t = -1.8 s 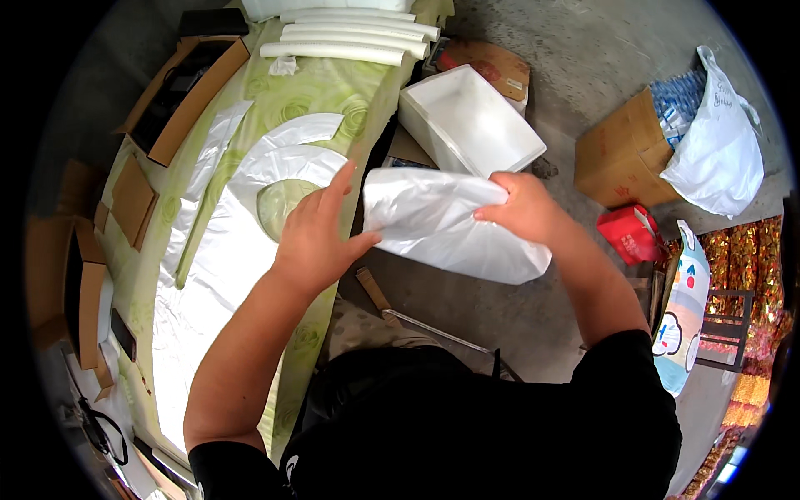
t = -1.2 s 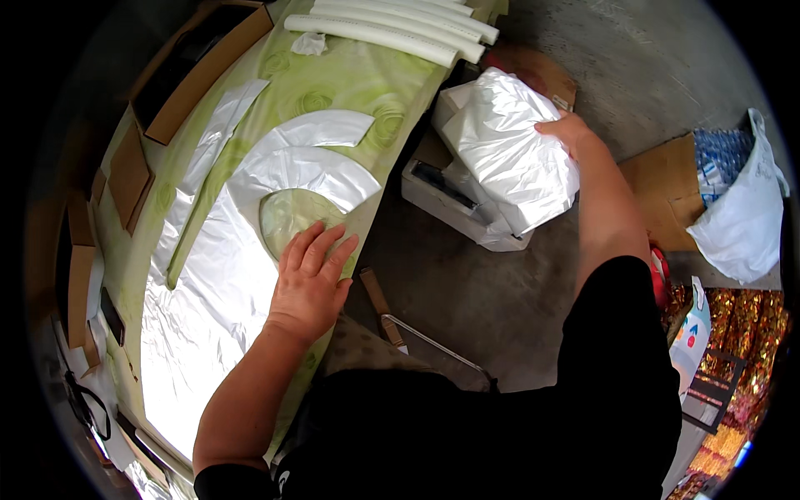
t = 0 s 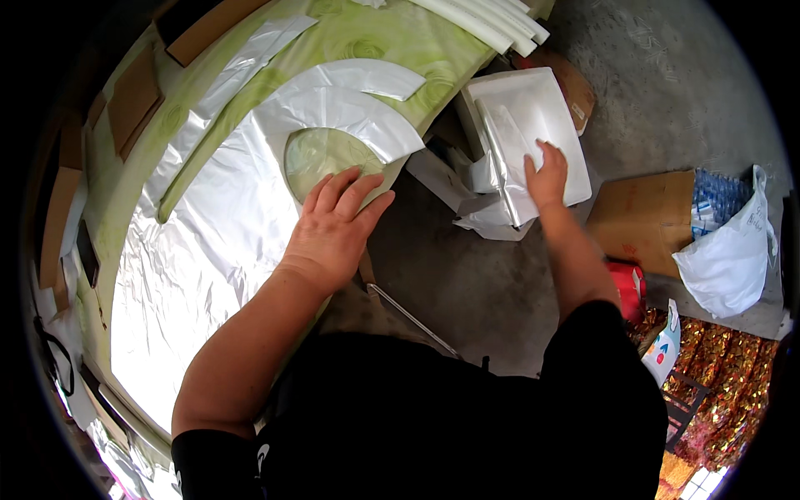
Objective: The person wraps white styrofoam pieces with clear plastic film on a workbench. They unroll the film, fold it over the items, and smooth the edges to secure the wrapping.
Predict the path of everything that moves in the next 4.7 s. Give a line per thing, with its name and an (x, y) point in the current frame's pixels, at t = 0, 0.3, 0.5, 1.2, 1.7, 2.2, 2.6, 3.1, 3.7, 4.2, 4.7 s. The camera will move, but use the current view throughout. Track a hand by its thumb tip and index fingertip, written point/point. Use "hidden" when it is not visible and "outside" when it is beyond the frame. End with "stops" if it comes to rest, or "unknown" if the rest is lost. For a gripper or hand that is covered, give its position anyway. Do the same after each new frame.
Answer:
crumpled white plastic film piece: (510, 160) (499, 173) stops
white foam tube: (125, 412) (125, 412) (125, 412) (125, 412) (125, 412) (125, 412) (125, 412) (125, 412) (120, 427) (158, 330) (179, 309)
thin translucent cut-out plastic sheet: (206, 244) (206, 244) (206, 244) (202, 270) (199, 266) (187, 299) stops
left hand: (362, 228)/(389, 195) (378, 230)/(407, 203) (392, 298)/(416, 275) (180, 360)/(157, 347) (179, 363)/(156, 351) (182, 351)/(157, 342) (181, 384)/(158, 383) (175, 430)/(150, 436) (195, 394)/(151, 393) (262, 333)/(208, 295) (246, 298)/(205, 265)
right hand: (523, 160)/(535, 143) (428, 253)/(432, 233) (407, 263)/(405, 243) (389, 77)/(385, 56) (367, 66)/(383, 53) (289, 156)/(271, 124) (321, 104)/(332, 65) (249, 258)/(224, 229) (216, 383)/(180, 334) (264, 331)/(233, 290) (285, 304)/(266, 279)

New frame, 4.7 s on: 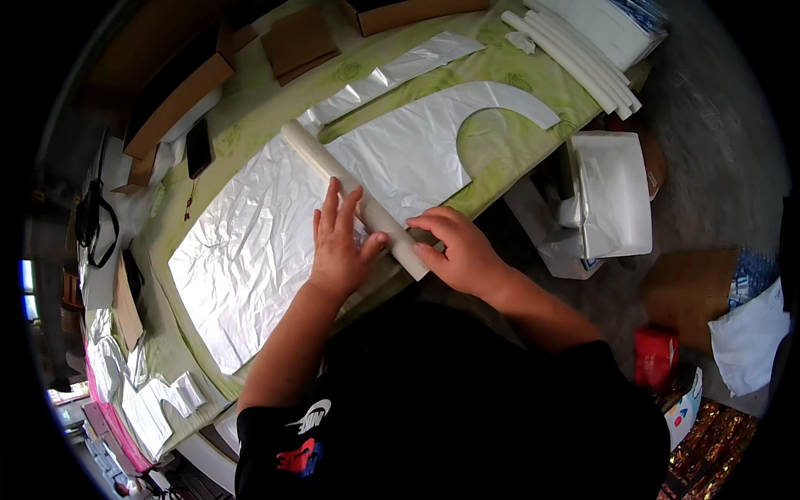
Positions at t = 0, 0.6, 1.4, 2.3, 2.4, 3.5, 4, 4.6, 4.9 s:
white foam tube: (355, 197) (328, 216) (328, 216) (333, 213) (330, 218) (339, 220) (333, 211) stops
thin translucent cut-out plastic sheet: (306, 212) (306, 212) (306, 212) (306, 212) (306, 212) (306, 212) (299, 223) (288, 209) (285, 205)
left hand: (378, 236)/(354, 193) (217, 339)/(204, 343) (208, 347)/(211, 326) outside outside outside/(422, 491) (431, 198)/(423, 181) (407, 166)/(406, 170) (406, 169)/(404, 171)
right hand: (420, 246)/(413, 220) (456, 236)/(449, 223) (434, 253)/(430, 237) (388, 288)/(380, 245) (386, 293)/(380, 250) (400, 295)/(393, 262) (434, 289)/(428, 270) (444, 241)/(441, 227) (436, 134)/(440, 106)

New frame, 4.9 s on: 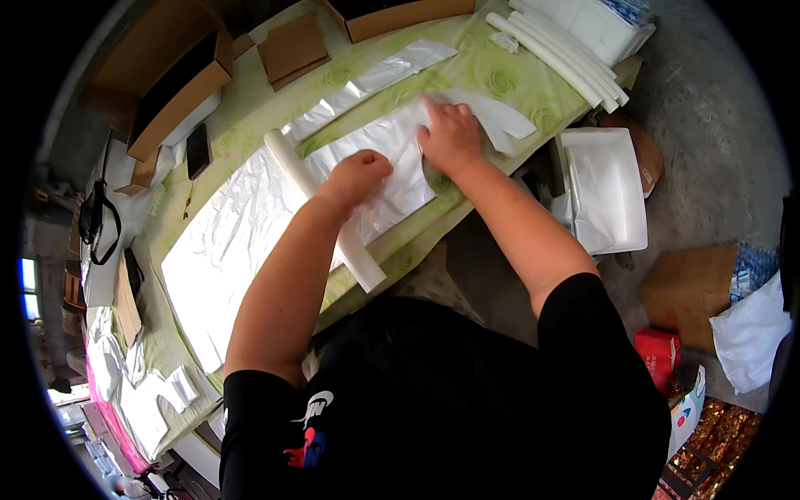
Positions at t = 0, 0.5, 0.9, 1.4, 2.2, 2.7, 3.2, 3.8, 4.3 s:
white foam tube: (312, 200) (312, 200) (312, 200) (312, 200) (307, 222) (292, 241) (280, 250) (271, 251) (269, 257)
thin translucent cut-out plastic sheet: (275, 206) (268, 212) (290, 201) (300, 223) (291, 219) (284, 222) (296, 223) (284, 226) (289, 226)
left hand: (387, 167)/(386, 170) (412, 114)/(403, 115) (225, 192)/(226, 186) (267, 232)/(250, 212) (326, 237)/(304, 198) (311, 221)/(313, 196) (311, 266)/(297, 234) (303, 271)/(290, 241) (291, 265)/(278, 247)
right hand: (417, 134)/(419, 106) (411, 131)/(398, 97) (458, 101)/(483, 80) (462, 108)/(469, 89) (363, 293)/(342, 255) (337, 287)/(321, 263) (296, 194)/(287, 174) (439, 65)/(463, 41) (304, 192)/(294, 164)

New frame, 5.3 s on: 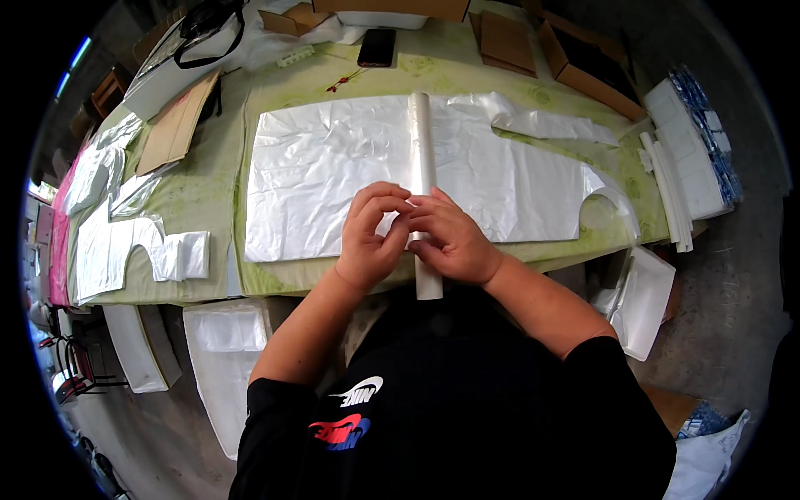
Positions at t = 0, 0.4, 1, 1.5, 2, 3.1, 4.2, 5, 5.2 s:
white foam tube: (424, 187) (398, 189) (382, 186) (337, 196) (282, 195) (239, 194) (440, 219) (448, 214) (450, 218)
thin translucent cut-out plastic sheet: (419, 172) (396, 169) (383, 166) (337, 174) (288, 167) (240, 184) (428, 194) (438, 190) (437, 191)
left hand: (401, 215)/(408, 206) (400, 175)/(392, 142) (404, 186)/(404, 160) (350, 204)/(335, 168) (305, 202)/(281, 158) (257, 205)/(223, 175) (401, 127)/(391, 105) (396, 121)/(392, 125) (395, 114)/(380, 123)
right hand: (413, 249)/(404, 230) (375, 272)/(370, 265) (354, 272)/(344, 272) (399, 306)/(390, 304) (415, 173)/(417, 142) (480, 130)/(496, 109) (465, 287)/(465, 222) (488, 291)/(486, 237) (489, 295)/(484, 243)

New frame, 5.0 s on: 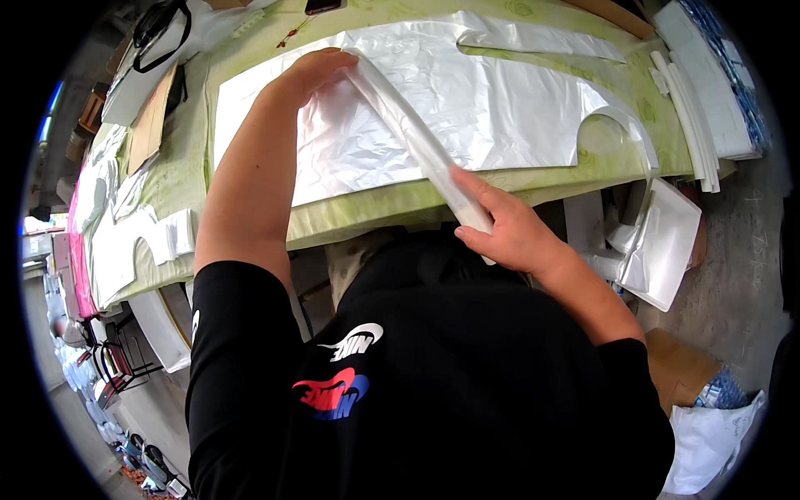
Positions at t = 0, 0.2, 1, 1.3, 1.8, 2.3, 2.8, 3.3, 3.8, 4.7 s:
white foam tube: (420, 147) (422, 152) (421, 153) (423, 152) (420, 149) (484, 204) (545, 281) (506, 156) (454, 75) (439, 93)
thin translucent cut-out plastic sheet: (402, 122) (402, 124) (401, 129) (404, 128) (402, 126) (420, 135) (422, 139) (422, 158) (421, 171) (394, 145)
left hand: (354, 60)/(354, 65) (351, 53)/(343, 66) (356, 53)/(355, 65) (354, 47)/(361, 65) (353, 61)/(355, 63) (360, 70)/(353, 66) (363, 69)/(355, 60) (427, 224)/(443, 152) (415, 216)/(448, 171) (314, 59)/(316, 39)
right hand: (463, 231)/(455, 168) (465, 235)/(455, 176) (471, 241)/(461, 185) (469, 240)/(460, 185) (466, 238)/(461, 175) (535, 302)/(537, 240) (580, 339)/(584, 316) (574, 231)/(578, 199) (514, 117)/(519, 90) (514, 119)/(513, 87)

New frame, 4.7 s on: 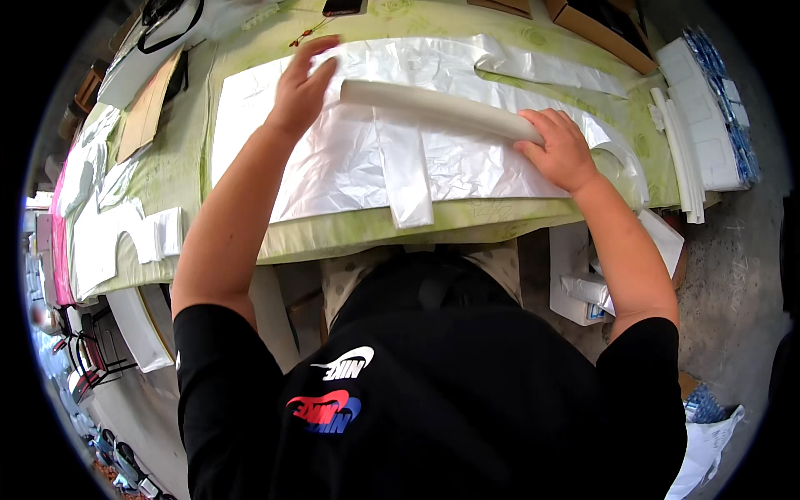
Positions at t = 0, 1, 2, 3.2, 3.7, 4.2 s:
white foam tube: (452, 112) (519, 94) (539, 109) stops
thin translucent cut-out plastic sheet: (402, 160) (407, 167) (426, 167) (424, 165) (402, 123) (406, 129)
left hand: (332, 61)/(336, 41) (377, 217)/(411, 164) (415, 225)/(426, 163) (409, 191)/(398, 165) (405, 164)/(391, 162) (413, 159)/(397, 115)
right hand: (521, 146)/(524, 115) (547, 148)/(550, 114) (448, 188)/(436, 186) (434, 169)/(443, 161) (410, 130)/(425, 130) (406, 123)/(419, 124)

